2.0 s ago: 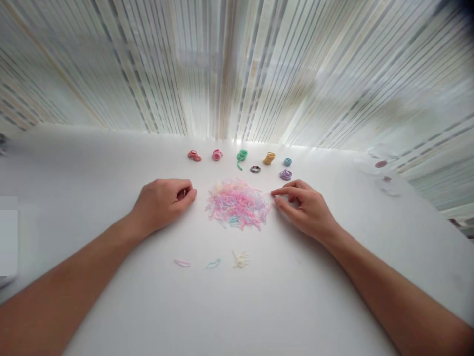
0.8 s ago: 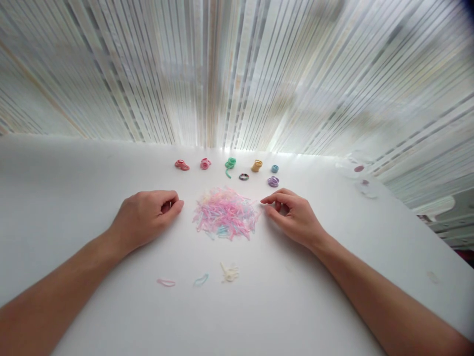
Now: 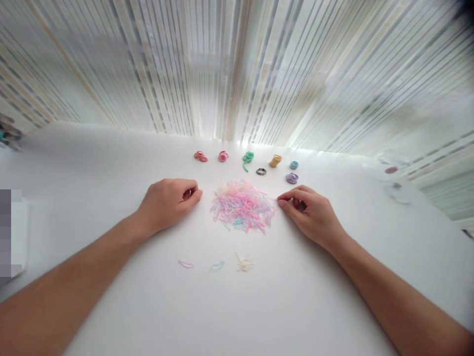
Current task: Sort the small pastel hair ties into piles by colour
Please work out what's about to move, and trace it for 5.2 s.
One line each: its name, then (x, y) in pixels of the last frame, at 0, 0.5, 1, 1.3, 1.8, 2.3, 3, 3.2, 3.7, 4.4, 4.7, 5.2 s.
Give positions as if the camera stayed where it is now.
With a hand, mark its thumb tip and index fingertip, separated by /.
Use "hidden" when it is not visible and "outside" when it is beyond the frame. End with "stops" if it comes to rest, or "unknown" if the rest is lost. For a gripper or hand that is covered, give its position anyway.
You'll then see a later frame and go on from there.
small pink hair tie: (273, 201) (273, 199) (276, 196) (279, 193) (238, 224) (193, 253) (188, 261) stops
right hand: (280, 201)/(278, 202) (279, 198)/(277, 203) (284, 195)/(283, 200) (287, 193)/(286, 198) (250, 222)/(250, 231) (206, 246)/(204, 255) (203, 254)/(202, 263) (205, 256)/(202, 264) (210, 261)/(199, 270) (250, 207)/(246, 209) (282, 176)/(279, 184) (278, 184)/(275, 187)

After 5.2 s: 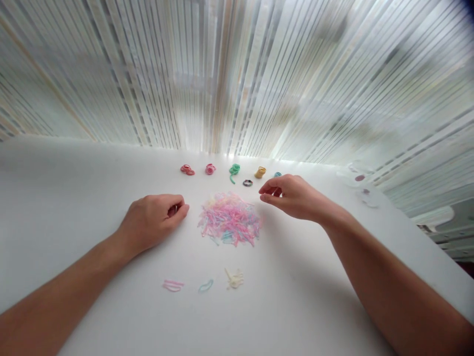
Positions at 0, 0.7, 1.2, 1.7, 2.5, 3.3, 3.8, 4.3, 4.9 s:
small pink hair tie: hidden (252, 204) (253, 208) (247, 207) (226, 233) (196, 269) (181, 280) (175, 282) (173, 283)
right hand: (264, 196)/(262, 199) (258, 205)/(256, 206) (259, 206)/(258, 210) (252, 203)/(256, 210) (239, 227)/(238, 237) (213, 262)/(210, 272) (201, 274)/(194, 282) (197, 276)/(191, 283) (194, 282)/(193, 287)

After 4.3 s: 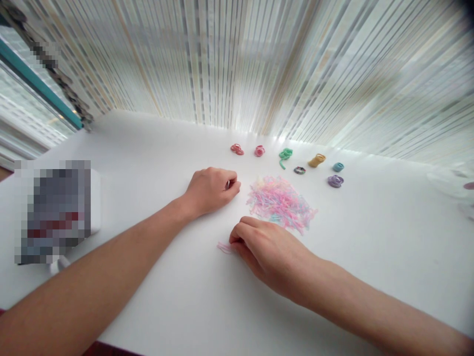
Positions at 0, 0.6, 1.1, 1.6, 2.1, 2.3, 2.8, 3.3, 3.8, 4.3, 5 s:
small light pink hair tie: hidden hidden hidden hidden hidden hidden (310, 214) (319, 208) (316, 220) (287, 251) (287, 251)
right hand: (243, 244)/(236, 249) (240, 248)/(237, 252) (263, 222)/(262, 232) (323, 179)/(319, 188) (342, 179)/(335, 180) (326, 199)/(320, 195) (318, 214)/(315, 214) (329, 208)/(328, 213) (325, 220)/(321, 223) (297, 250)/(295, 254) (298, 248)/(295, 254)

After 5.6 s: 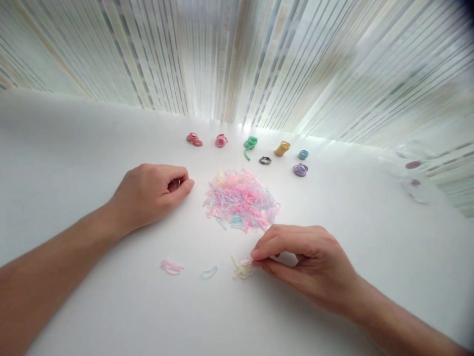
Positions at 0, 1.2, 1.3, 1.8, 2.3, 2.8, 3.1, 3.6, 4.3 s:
small light pink hair tie: (247, 262) (279, 206) (277, 207) (274, 212) (277, 210) (286, 209) (294, 220) (276, 264) (277, 267)
right hand: (261, 258)/(254, 265) (282, 206)/(280, 208) (281, 208)/(280, 210) (279, 215)/(283, 214) (280, 216)/(281, 213) (288, 216)/(291, 209) (300, 225)/(303, 223) (285, 258)/(286, 265) (293, 274)/(284, 267)

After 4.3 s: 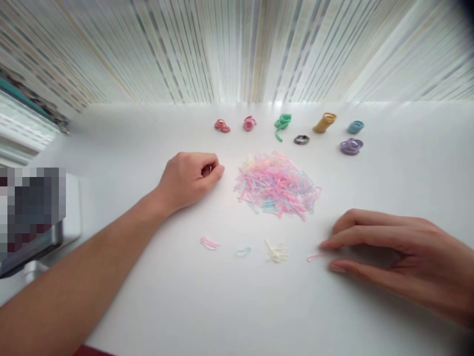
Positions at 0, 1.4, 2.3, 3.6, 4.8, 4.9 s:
small light pink hair tie: hidden (318, 188) (317, 193) (343, 188) (331, 223) (326, 229)
right hand: (336, 264)/(324, 256) (339, 199)/(325, 188) (326, 197)/(322, 194) (353, 189)/(347, 198) (344, 223)/(341, 231) (342, 229)/(338, 237)

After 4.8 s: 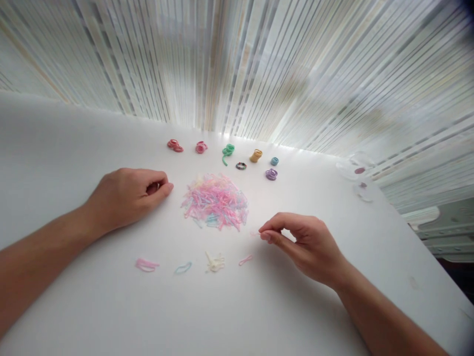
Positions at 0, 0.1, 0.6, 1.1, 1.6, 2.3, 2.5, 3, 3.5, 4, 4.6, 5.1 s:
small light pink hair tie: (256, 233) (253, 238) (245, 254) (242, 258) stops
right hand: (262, 232)/(261, 239) (260, 237)/(259, 243) (252, 253)/(249, 259) (249, 259)/(245, 262) (257, 253)/(247, 257) (261, 238)/(256, 245) (262, 233)/(259, 240) (265, 227)/(267, 238) stops

